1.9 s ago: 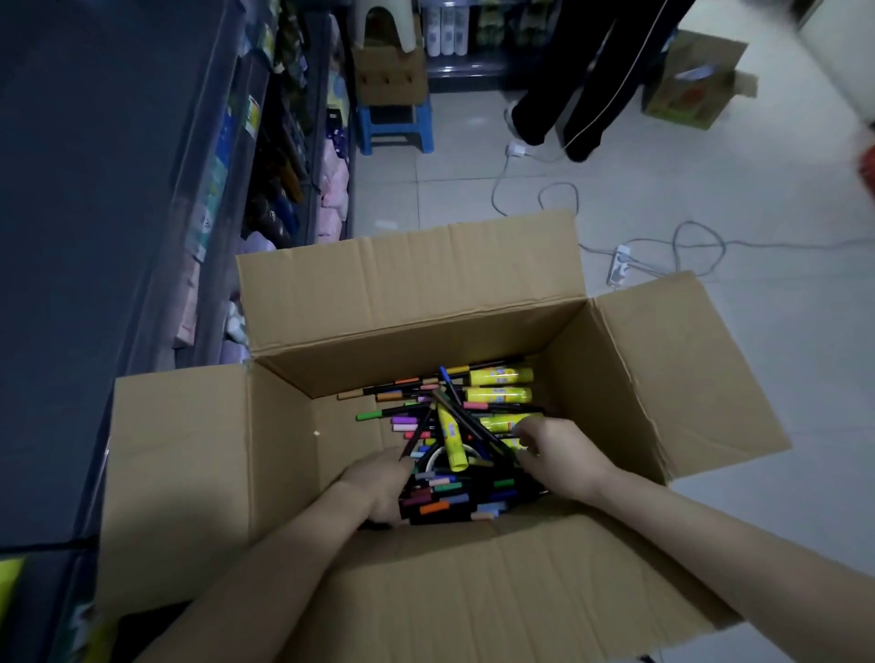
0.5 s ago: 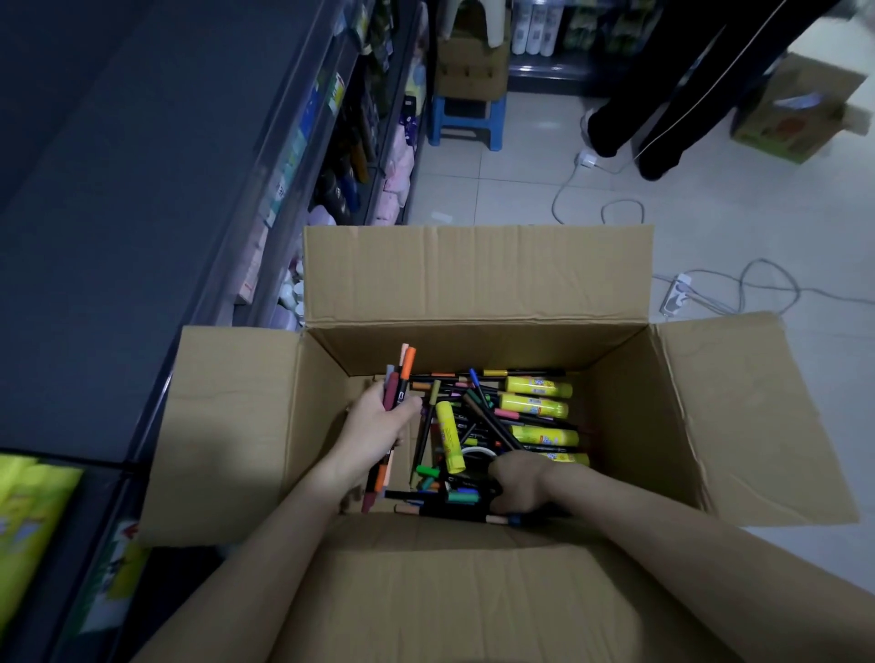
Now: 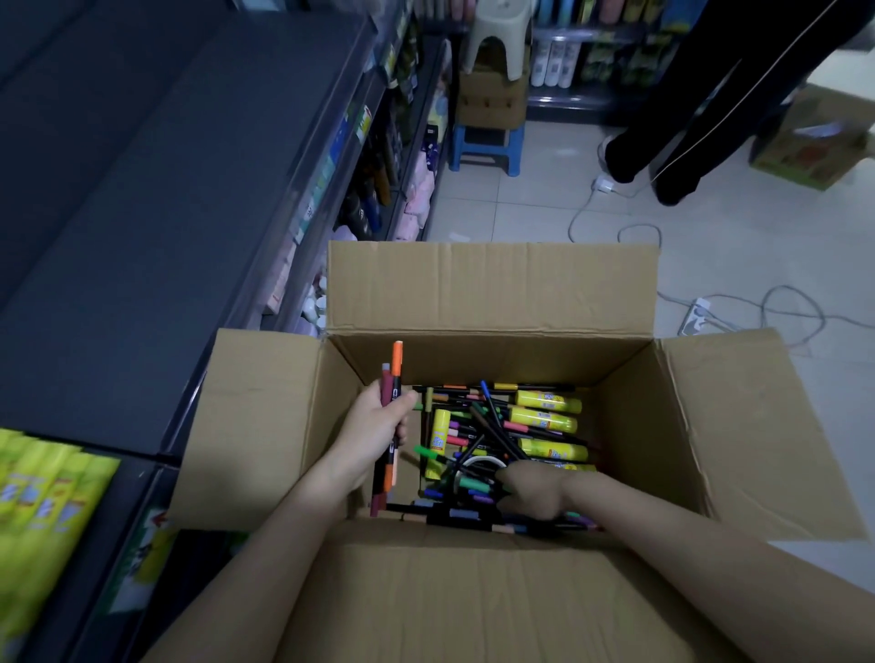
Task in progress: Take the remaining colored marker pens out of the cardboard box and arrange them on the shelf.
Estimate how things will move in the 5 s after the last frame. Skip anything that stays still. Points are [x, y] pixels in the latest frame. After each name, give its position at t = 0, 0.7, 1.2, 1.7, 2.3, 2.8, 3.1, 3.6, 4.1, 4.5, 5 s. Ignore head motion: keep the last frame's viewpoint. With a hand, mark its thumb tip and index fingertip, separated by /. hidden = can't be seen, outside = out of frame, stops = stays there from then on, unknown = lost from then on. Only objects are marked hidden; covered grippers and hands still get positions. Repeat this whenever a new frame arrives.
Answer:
bunch of orange, maroon and grey markers: [390, 424] [359, 417] [345, 449] [244, 462] outside outside outside outside outside outside outside
bunch of green, teal and purple markers: [495, 484] [493, 433] [484, 456] [355, 489] outside hidden outside outside outside outside outside
left hand: [415, 394]/[411, 401] [373, 372]/[367, 386] [349, 396]/[345, 408] [181, 415]/[190, 465] outside outside outside outside outside outside outside
right hand: [497, 501]/[508, 497] [457, 416]/[469, 425] [441, 438]/[445, 443] [321, 430]/[334, 437] outside outside outside outside outside outside outside

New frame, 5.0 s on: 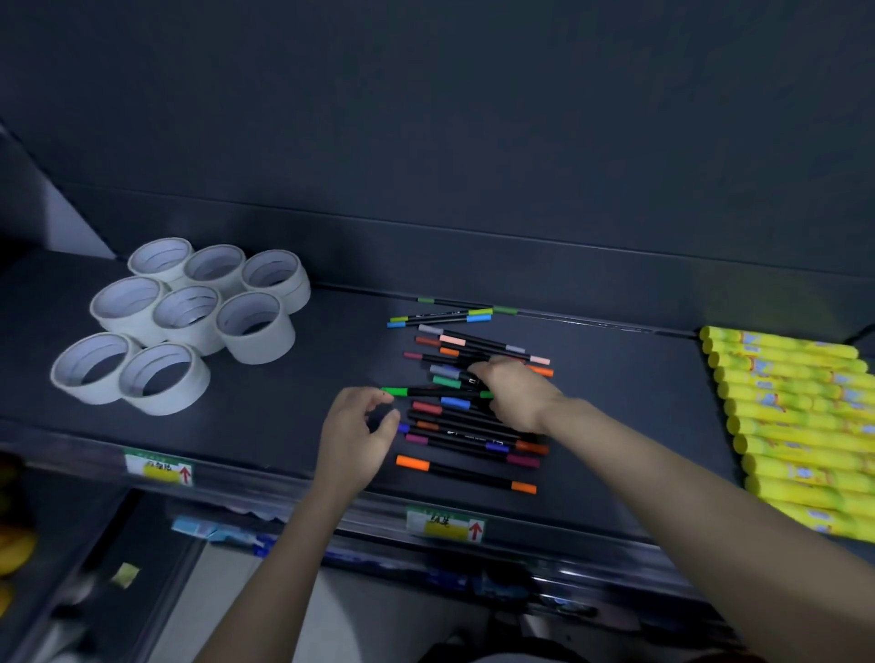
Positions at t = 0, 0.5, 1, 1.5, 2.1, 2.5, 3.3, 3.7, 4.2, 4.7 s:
bunch of green, teal and purple markers: [468, 385] [473, 385] [488, 391] [493, 402] hidden hidden hidden hidden hidden hidden
left hand: [392, 411]/[392, 401] [402, 412]/[402, 400] [441, 411]/[444, 403] [633, 482]/[645, 481] outside outside outside outside outside outside
right hand: [508, 398]/[478, 380] [483, 402]/[480, 367] [522, 400]/[523, 382] [751, 531]/[749, 512] outside outside outside outside outside outside

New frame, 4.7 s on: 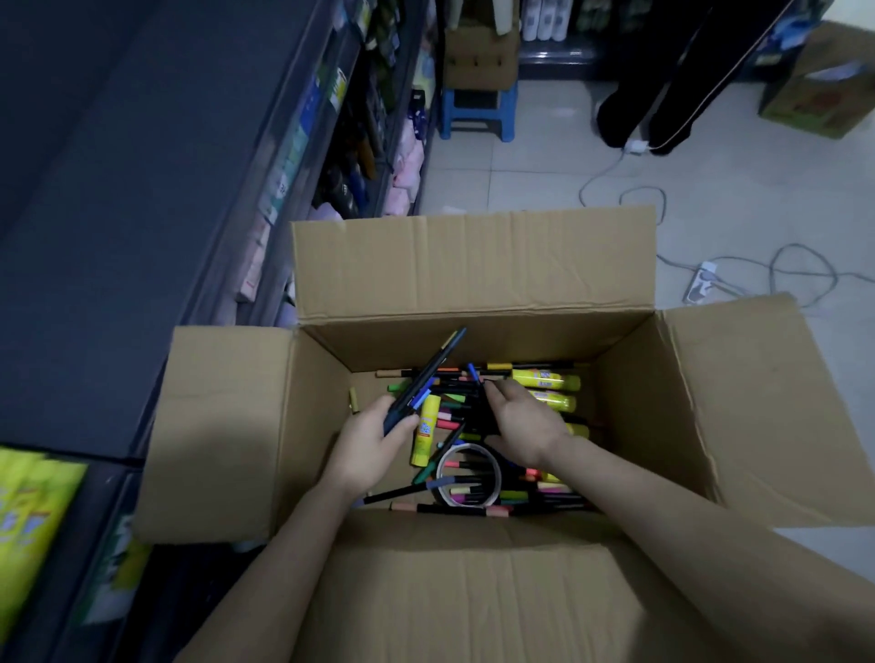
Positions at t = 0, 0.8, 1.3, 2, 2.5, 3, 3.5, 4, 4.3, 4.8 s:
bunch of blue and olive-yellow markers: [413, 394] [398, 394] [402, 392] [343, 394] [173, 455] hidden hidden hidden hidden outside
bunch of orange, brown, blue and green markers: [489, 399] [470, 404] [470, 394] [468, 376] [440, 355] outside outside outside outside outside
left hand: [415, 413]/[410, 419] [404, 418]/[400, 422] [409, 414]/[403, 421] [374, 388]/[371, 405] [271, 397]/[279, 420] outside outside outside outside outside
right hand: [485, 435]/[487, 376] [466, 431]/[478, 415] [477, 406]/[480, 402] [450, 385]/[459, 396] [392, 313]/[407, 331] outside outside outside outside outside

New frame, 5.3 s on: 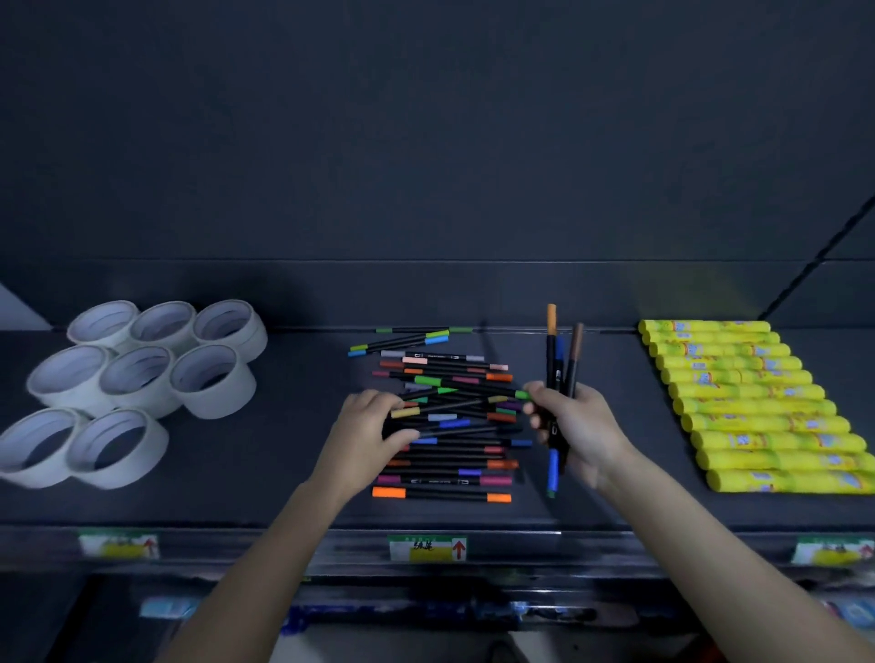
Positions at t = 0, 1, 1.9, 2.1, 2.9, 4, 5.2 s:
bunch of orange, brown, blue and green markers: [558, 396] [451, 400] [452, 404] [452, 404] hidden hidden hidden
left hand: [416, 424]/[404, 397] [396, 440]/[381, 414] [406, 444]/[407, 431] [456, 457]/[460, 447] outside outside outside
right hand: [528, 388]/[524, 390] [479, 407]/[467, 389] [511, 435]/[508, 412] [557, 471]/[559, 462] outside outside outside

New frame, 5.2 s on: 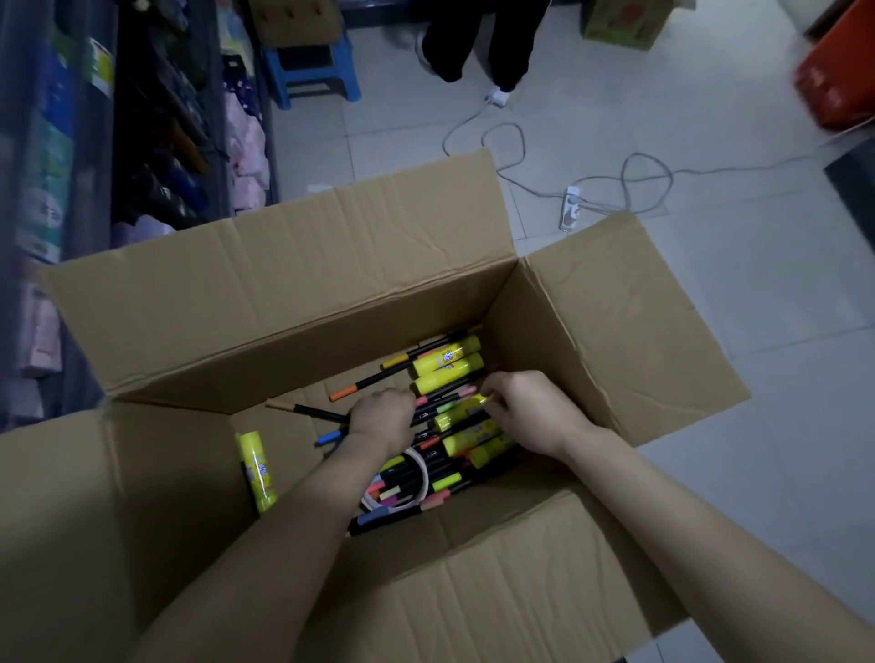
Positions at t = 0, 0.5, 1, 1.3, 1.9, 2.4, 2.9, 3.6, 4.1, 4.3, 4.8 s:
bunch of pink, lime and violet markers: [410, 413] [404, 401] [329, 399] [289, 427] [286, 435] [283, 430] [230, 420] [100, 509] outside hidden hidden
bunch of coral, lilac, yellow and blue markers: hidden hidden [433, 438] [414, 441] [410, 444] [382, 416] [352, 402] [334, 365] [59, 534] outside hidden
left hand: [400, 421]/[401, 410] [397, 421]/[392, 412] [333, 417]/[331, 408] [308, 447]/[296, 444] [310, 451]/[300, 447] [306, 449]/[293, 444] [267, 434]/[248, 448] [164, 507]/[163, 503] outside unknown
right hand: [486, 397]/[480, 386] [480, 401]/[480, 395] [445, 423]/[440, 420] [417, 435]/[390, 423] [412, 445]/[396, 428] [401, 426]/[400, 413] [357, 424]/[354, 419] [293, 371]/[304, 389] outside outside unknown

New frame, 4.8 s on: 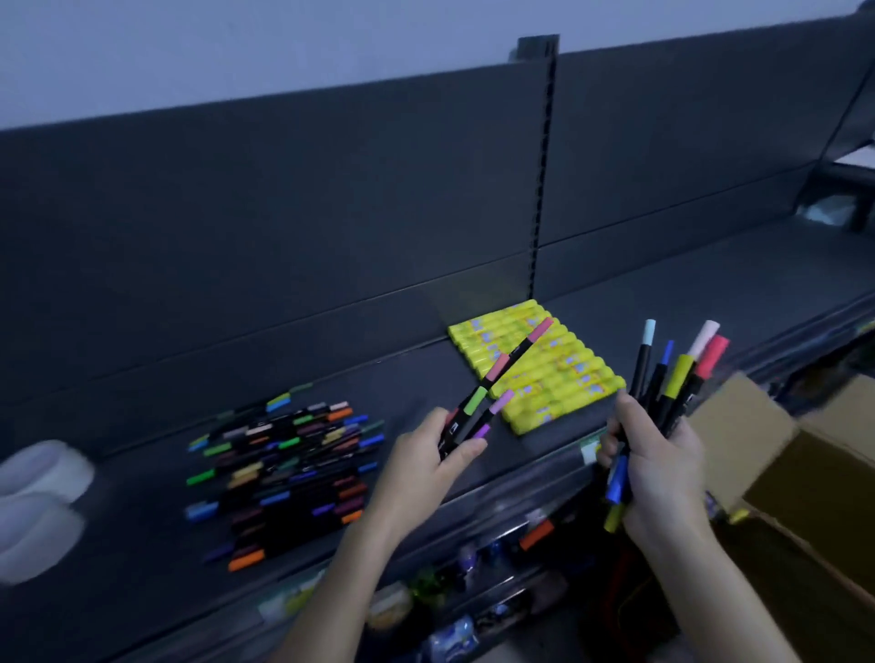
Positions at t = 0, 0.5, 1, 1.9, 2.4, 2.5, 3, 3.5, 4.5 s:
bunch of pink, lime and violet markers: [468, 414] [313, 438] [306, 423] [277, 432] [271, 426] [269, 428] [249, 438] [224, 463] hidden
bunch of coral, lilac, yellow and blue markers: [651, 417] [486, 404] [455, 368] [408, 370] [382, 361] [377, 360] [318, 340] [247, 415] [253, 455]
left hand: [483, 437]/[464, 441] [320, 456]/[296, 461] [304, 437]/[278, 429] [294, 439]/[269, 432] [277, 436]/[270, 414] [272, 436]/[263, 413] [228, 428]/[230, 409] [178, 470]/[180, 456] [175, 472]/[180, 457]
right hand: [621, 394]/[628, 409] [464, 389]/[466, 409] [439, 356]/[441, 368] [394, 358]/[395, 372] [366, 351]/[370, 365] [361, 351]/[366, 363] [303, 340]/[298, 346] [233, 420]/[242, 410] [246, 438]/[249, 419]

